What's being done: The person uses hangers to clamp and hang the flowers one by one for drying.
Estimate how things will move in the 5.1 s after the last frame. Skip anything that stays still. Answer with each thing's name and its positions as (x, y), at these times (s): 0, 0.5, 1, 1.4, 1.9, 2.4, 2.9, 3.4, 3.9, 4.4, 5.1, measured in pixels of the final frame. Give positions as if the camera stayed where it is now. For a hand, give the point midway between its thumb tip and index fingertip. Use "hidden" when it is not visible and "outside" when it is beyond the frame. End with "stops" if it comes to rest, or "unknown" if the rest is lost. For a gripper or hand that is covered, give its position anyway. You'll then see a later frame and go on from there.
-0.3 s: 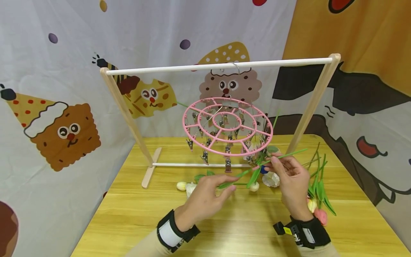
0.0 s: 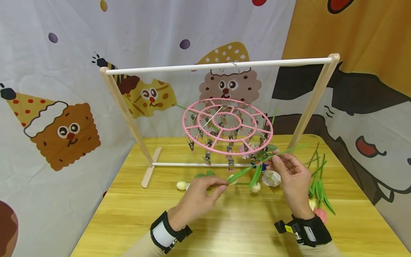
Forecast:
white rose with green stem: (204, 180) (204, 180) (210, 182) (211, 181) (210, 181) (207, 175) (200, 172) (198, 173) (202, 174) stops
left hand: (230, 187) (211, 186) (210, 187) (209, 187) (208, 187) (204, 183) (198, 182) (197, 185) (201, 188) (205, 189) (214, 177)
right hand: (277, 158) (277, 167) (254, 184) (237, 188) (234, 185) (235, 183) (236, 180) (235, 179) (234, 180) (237, 181) (244, 179)

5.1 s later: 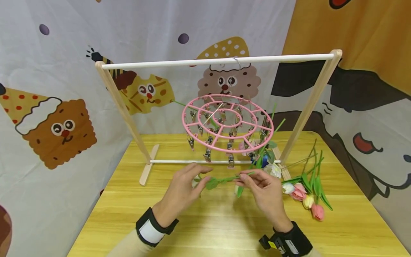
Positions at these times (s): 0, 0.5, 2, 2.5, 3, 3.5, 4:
white rose with green stem: (218, 181) (225, 179) (227, 175) stops
left hand: (214, 175) (230, 163) (231, 160) (226, 161) (227, 162) (229, 161) (231, 161)
right hand: (244, 177) (245, 175) (249, 169) (249, 170) (250, 169) (252, 168) (253, 167)

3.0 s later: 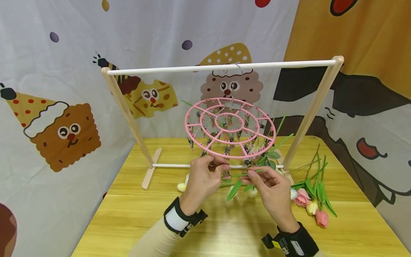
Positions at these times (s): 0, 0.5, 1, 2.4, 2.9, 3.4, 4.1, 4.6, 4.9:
white rose with green stem: (231, 178) (234, 178) (234, 177) (236, 178) (243, 178) (250, 179) (254, 180) stops
yellow tulip: (182, 187) (182, 187) (182, 187) (182, 187) (182, 187) (210, 188) (212, 190) (212, 194) (213, 193)
left hand: (229, 165) (231, 165) (234, 164) (222, 177) (207, 181) (202, 190) (199, 191) stops
right hand: (252, 173) (255, 172) (255, 171) (261, 168) (268, 163) (274, 158) (279, 156) (283, 163) (284, 168)

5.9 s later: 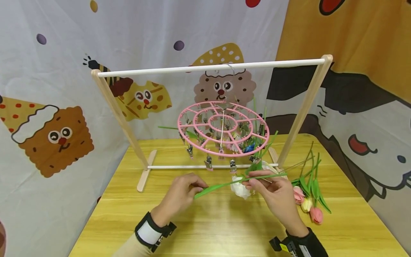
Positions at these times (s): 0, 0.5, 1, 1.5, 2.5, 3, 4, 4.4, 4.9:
yellow tulip: (220, 186) (222, 183) (223, 183) (227, 179) (229, 179) (229, 178) (234, 176) stops
left hand: (207, 191) (208, 189) (213, 179) (229, 168) stops
right hand: (254, 178) (254, 174) (252, 173) (250, 173) (250, 172) (251, 172) (255, 169) stops

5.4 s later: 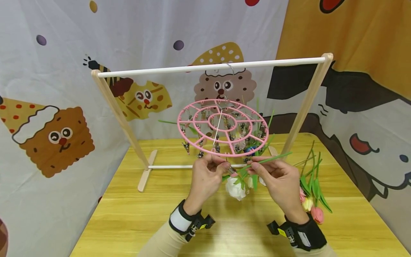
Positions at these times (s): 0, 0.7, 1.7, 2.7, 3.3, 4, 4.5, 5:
yellow tulip: (236, 171) (228, 170) (236, 169) (236, 174) (231, 174) (212, 173) stops
left hand: (231, 164) (230, 164) (234, 164) (229, 167) (224, 171) (215, 179) (224, 191) (241, 195)
right hand: (256, 164) (255, 162) (258, 163) (258, 166) (265, 167) (283, 167) (285, 172) (280, 173)

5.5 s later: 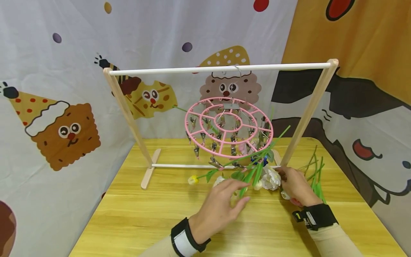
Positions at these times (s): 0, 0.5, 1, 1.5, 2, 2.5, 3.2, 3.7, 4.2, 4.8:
white peony with brown stem: (271, 179) (270, 181) (274, 179) (274, 184) (265, 192) (248, 198) (239, 200) (234, 200) (227, 203) (211, 199)
left hand: (253, 193) (258, 190) (257, 186) (252, 183) (249, 182) (243, 188) (241, 202) (237, 205) (231, 205) (216, 200)
right hand: (282, 175) (279, 178) (283, 178) (281, 189) (270, 199) (253, 206) (240, 204) (235, 198) (239, 200) (259, 192)

